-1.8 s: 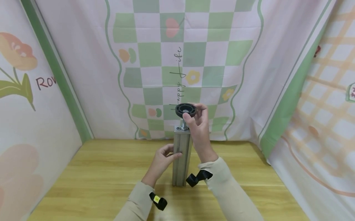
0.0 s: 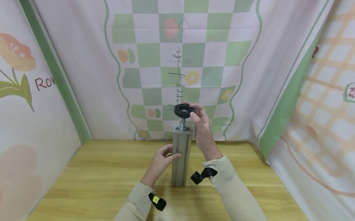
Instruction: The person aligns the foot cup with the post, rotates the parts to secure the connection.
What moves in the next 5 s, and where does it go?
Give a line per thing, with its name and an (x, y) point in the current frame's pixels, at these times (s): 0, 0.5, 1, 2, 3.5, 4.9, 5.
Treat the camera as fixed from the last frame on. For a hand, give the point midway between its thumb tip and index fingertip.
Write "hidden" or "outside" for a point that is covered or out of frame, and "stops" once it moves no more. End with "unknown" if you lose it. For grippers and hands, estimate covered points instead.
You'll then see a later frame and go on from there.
left hand: (187, 151) (187, 150) (187, 151) (187, 151) (187, 151) (190, 164) (190, 165)

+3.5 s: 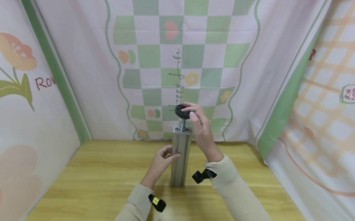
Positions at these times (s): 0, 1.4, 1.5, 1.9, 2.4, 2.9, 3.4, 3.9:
black foot cup with threaded stem: (184, 114) (184, 116) (184, 116) (199, 115) (218, 125) (221, 147) (220, 166) (220, 187)
silver aluminum post: (180, 157) (180, 157) (180, 158) (183, 156) (185, 160) (175, 169) (170, 180) (167, 189)
left hand: (187, 151) (189, 164) (190, 165) (190, 165) (185, 169) (173, 174) (170, 183) (169, 190)
right hand: (194, 112) (193, 117) (194, 117) (207, 116) (227, 125) (231, 148) (229, 166) (227, 186)

